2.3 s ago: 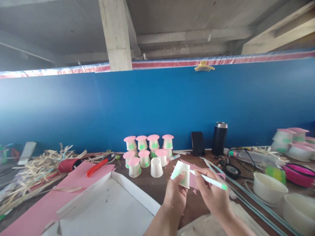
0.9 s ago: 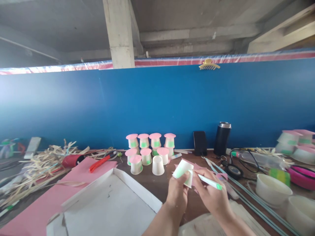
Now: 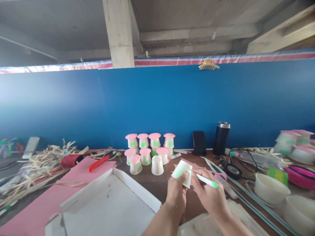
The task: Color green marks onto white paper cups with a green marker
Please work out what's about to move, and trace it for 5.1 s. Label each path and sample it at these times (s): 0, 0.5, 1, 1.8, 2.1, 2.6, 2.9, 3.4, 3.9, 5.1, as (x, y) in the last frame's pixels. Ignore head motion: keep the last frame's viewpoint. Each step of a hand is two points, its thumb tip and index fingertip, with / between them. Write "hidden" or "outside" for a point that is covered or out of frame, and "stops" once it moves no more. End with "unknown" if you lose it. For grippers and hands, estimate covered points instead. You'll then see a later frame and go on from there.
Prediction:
white marker with green end: (206, 180) (206, 180) (207, 179) (210, 179) (209, 179) (210, 179) (210, 179) (209, 179) (209, 179) (212, 180)
right hand: (193, 174)/(192, 175) (194, 175)/(193, 175) (194, 174)/(194, 175) (197, 174)/(195, 173) (197, 173)/(196, 173) (196, 173)/(195, 173) (196, 174)/(195, 173) (196, 173)/(196, 174) (196, 173)/(196, 174) (200, 174)/(199, 171)

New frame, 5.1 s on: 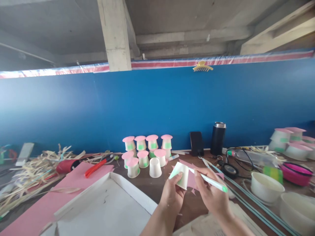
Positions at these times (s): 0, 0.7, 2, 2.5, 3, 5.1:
right hand: (196, 175)/(195, 172) (195, 174)/(194, 173) (192, 175)/(191, 176) (191, 175)/(191, 176) (198, 173)/(195, 166) unknown

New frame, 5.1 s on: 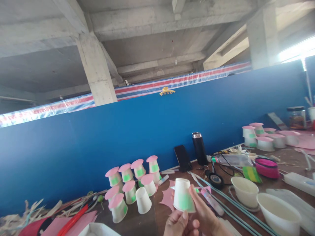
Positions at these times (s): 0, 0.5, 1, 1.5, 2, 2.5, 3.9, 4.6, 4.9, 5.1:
white paper cup with green marks: hidden (184, 194) (175, 191) (163, 187) (166, 188) (165, 188) (167, 190) stops
white marker with green end: hidden hidden (196, 193) (186, 196) (185, 199) (184, 198) (185, 194) stops

